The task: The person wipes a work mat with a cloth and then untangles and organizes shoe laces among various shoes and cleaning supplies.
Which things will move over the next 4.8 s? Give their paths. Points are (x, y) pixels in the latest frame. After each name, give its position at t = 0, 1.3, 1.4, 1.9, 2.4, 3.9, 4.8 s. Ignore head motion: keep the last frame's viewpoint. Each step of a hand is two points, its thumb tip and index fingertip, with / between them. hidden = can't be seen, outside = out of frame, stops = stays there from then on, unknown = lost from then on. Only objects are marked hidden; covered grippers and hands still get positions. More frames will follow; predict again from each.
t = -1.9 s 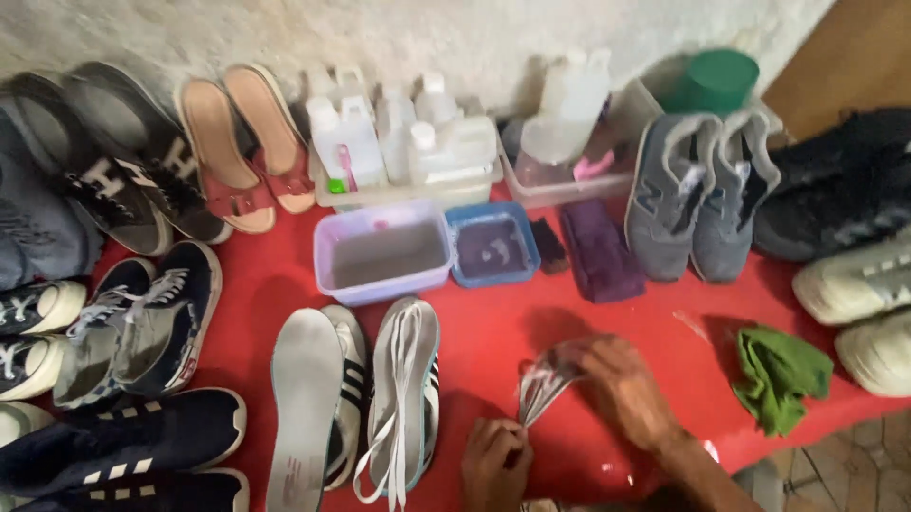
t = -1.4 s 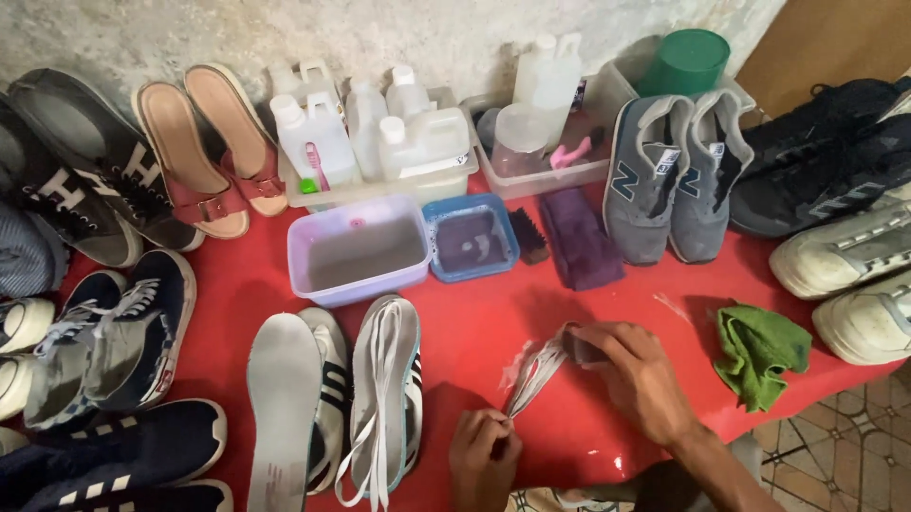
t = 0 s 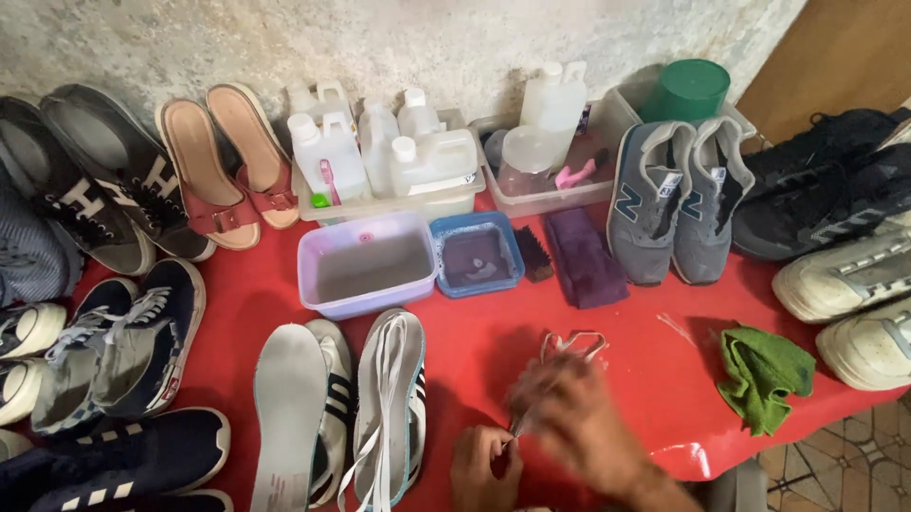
bunch of wet white shoelaces: (548, 373) (544, 406) (544, 404) (516, 431) (500, 456) (519, 420) (515, 422)
dark soapy scrubbing brush: (544, 390) (673, 355) (673, 355) (673, 355) (673, 355) (557, 391) (536, 423)
left hand: (511, 441)/(506, 448) (498, 459)/(505, 454) (499, 459)/(505, 451) (502, 459)/(492, 435) (505, 459)/(501, 451) (492, 462)/(486, 472) (494, 466)/(482, 475)
right hand: (530, 424)/(511, 400) (617, 362)/(606, 355) (605, 357)/(605, 353) (529, 437)/(520, 440) (513, 456)/(497, 456) (534, 426)/(533, 395) (501, 471)/(501, 445)

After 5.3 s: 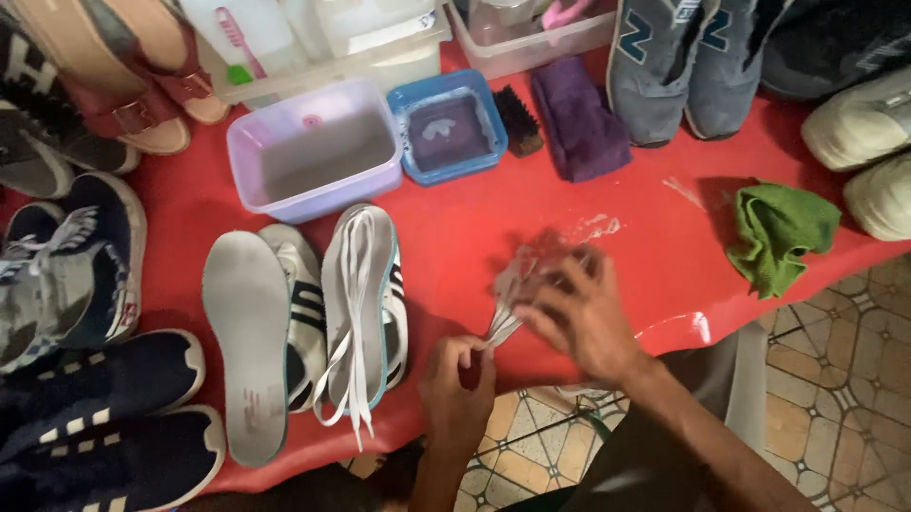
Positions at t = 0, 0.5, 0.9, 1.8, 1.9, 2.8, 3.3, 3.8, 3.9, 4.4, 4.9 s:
bunch of wet white shoelaces: (510, 306) (490, 263) (483, 261) (483, 265) (480, 258) (492, 258) (479, 260) (484, 263) (477, 271) (480, 267) (484, 261)
dark soapy scrubbing brush: (558, 277) (526, 255) (520, 246) (526, 226) (499, 257) (557, 204) (494, 257) (533, 215) (511, 235) (517, 241) (536, 216)
left hand: (484, 353)/(469, 369) (473, 298)/(475, 306) (469, 303)/(477, 298) (471, 307)/(473, 309) (473, 306)/(467, 317) stops
right hand: (518, 318)/(513, 298) (489, 290)/(492, 272) (487, 284)/(485, 269) (490, 253)/(490, 243) (468, 307)/(467, 290) (512, 222)/(515, 212) (467, 306)/(462, 296) (496, 240)/(497, 230) (492, 267)/(471, 255) (493, 277)/(481, 267) (497, 238)/(499, 225)

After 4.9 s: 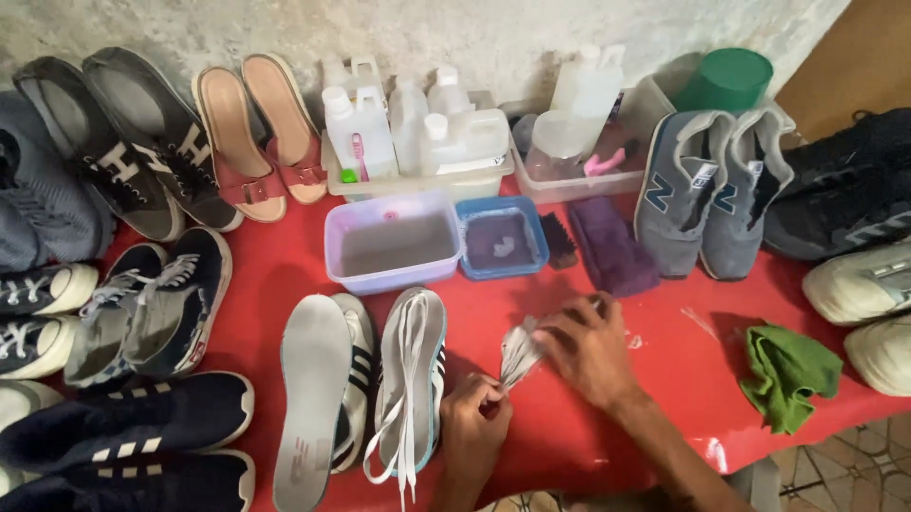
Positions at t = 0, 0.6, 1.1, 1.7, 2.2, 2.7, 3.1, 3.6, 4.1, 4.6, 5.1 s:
bunch of wet white shoelaces: (520, 354) (520, 358) (520, 357) (514, 368) (526, 359) (507, 371) (519, 368) (511, 373) (500, 386) (501, 380) (515, 377)
dark soapy scrubbing brush: (574, 321) (571, 336) (575, 324) (536, 330) (567, 300) (531, 347) (551, 332) (543, 342) (529, 359) (533, 354) (551, 346)
left hand: (502, 399)/(497, 408) (501, 398)/(496, 410) (501, 400)/(498, 410) (502, 400)/(496, 411) (501, 400)/(495, 410) (504, 401)/(497, 411) (498, 399)/(496, 408) (502, 401)/(496, 410) (500, 397)/(491, 414) (503, 402)/(492, 412) (504, 407)/(513, 387)
right hand: (535, 335)/(538, 325) (543, 355)/(532, 353) (538, 341)/(543, 329) (501, 351)/(497, 355) (530, 324)/(530, 314) (502, 380)/(502, 378) (515, 351)/(518, 344) (517, 371)/(512, 367) (497, 390)/(498, 384) (500, 390)/(502, 381) (516, 371)/(516, 358)

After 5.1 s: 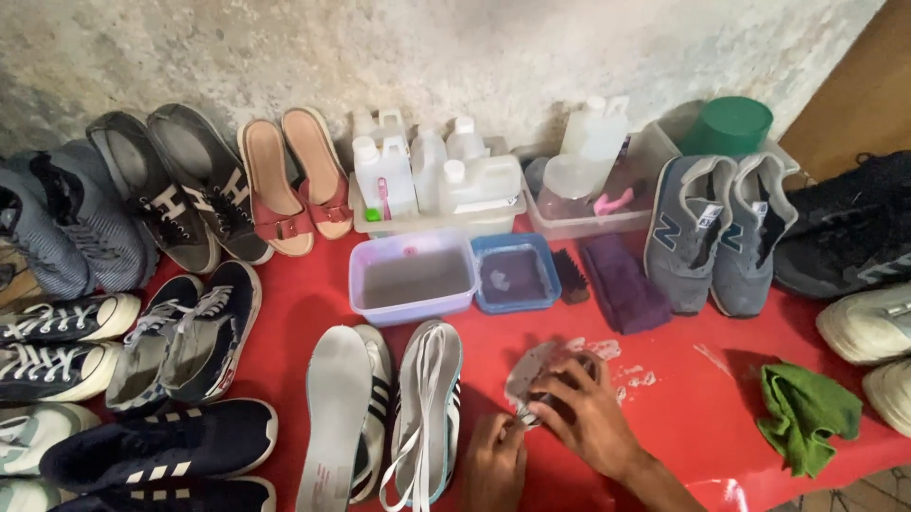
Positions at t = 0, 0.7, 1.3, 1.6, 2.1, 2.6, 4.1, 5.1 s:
bunch of wet white shoelaces: (528, 411) (528, 407) (527, 404) (523, 407) (532, 400) (533, 401) (535, 389) (535, 399)
dark soapy scrubbing brush: (564, 381) (564, 379) (561, 378) (556, 383) (580, 369) (584, 381) (570, 396) (572, 360)
left hand: (517, 442)/(526, 421) (515, 431)/(508, 431) (514, 433)/(499, 436) (512, 431)/(497, 436) (509, 434)/(498, 440) (511, 434)/(500, 440) (516, 432)/(524, 424) (515, 432)/(525, 425)
right hand: (529, 405)/(529, 392) (533, 397)/(532, 390) (534, 400)/(529, 392) (539, 423)/(526, 397) (543, 385)/(542, 371) (547, 392)/(545, 386) (533, 413)/(533, 407) (536, 376)/(536, 362)

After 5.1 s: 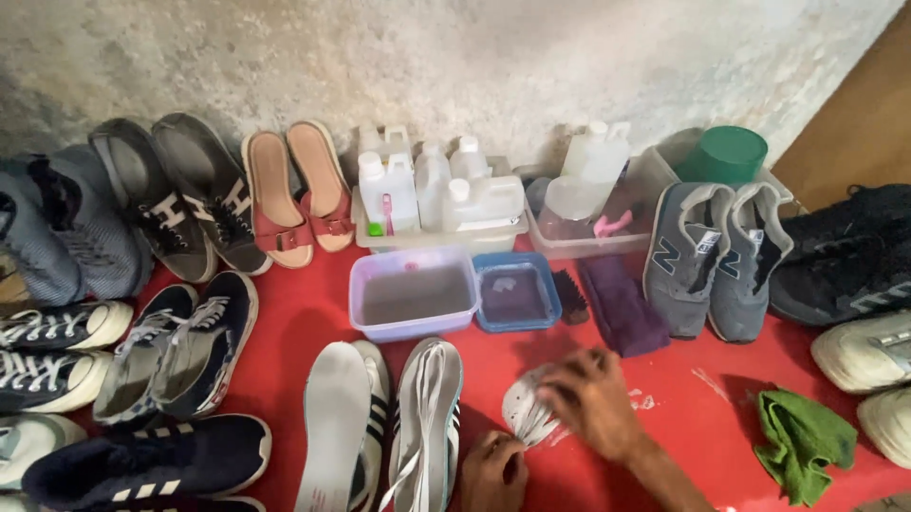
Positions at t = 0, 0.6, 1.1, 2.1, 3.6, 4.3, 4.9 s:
dark soapy scrubbing brush: (574, 381) (577, 381) (550, 401) (565, 379) (567, 374) (570, 374) (594, 378)
left hand: (514, 453)/(525, 447) (515, 455)/(523, 450) (514, 462)/(501, 456) (512, 459)/(503, 460) (516, 454)/(502, 461) (519, 451)/(505, 460) (514, 451)/(517, 425)
right hand: (537, 398)/(537, 383) (542, 394)/(545, 380) (521, 424)/(522, 421) (531, 392)/(536, 382) (538, 399)/(532, 386) (529, 400)/(529, 385) (559, 388)/(561, 372)

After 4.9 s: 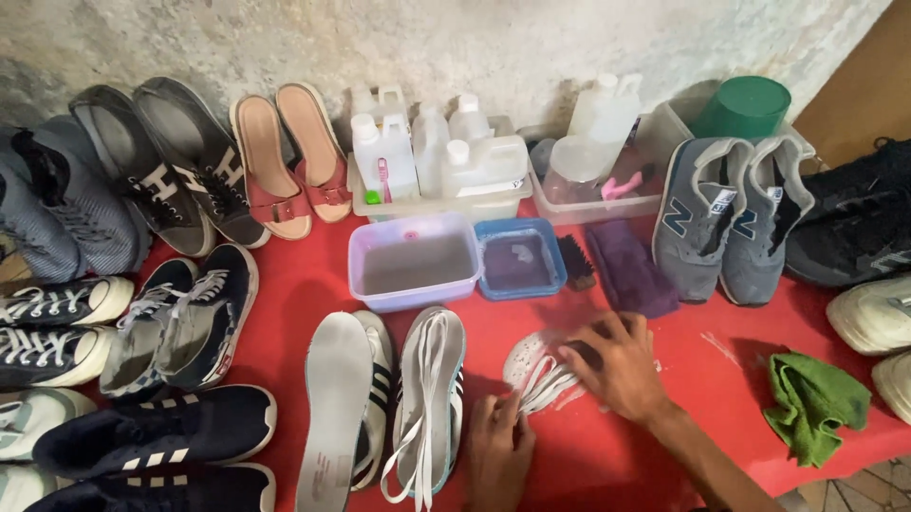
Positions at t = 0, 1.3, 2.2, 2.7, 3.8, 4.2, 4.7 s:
dark soapy scrubbing brush: (599, 343) (600, 343) (570, 362) (592, 343) (579, 354) (565, 371) (585, 352)
left hand: (518, 416)/(521, 391) (525, 414)/(524, 408) (523, 415)/(511, 431) (522, 416)/(509, 423) (524, 414)/(532, 415) stops
right hand: (563, 354)/(566, 338) (567, 356)/(571, 340) (532, 384)/(535, 373) (551, 363)/(552, 350) (539, 377)/(541, 364) (536, 383)/(536, 378) (542, 367)/(545, 356)

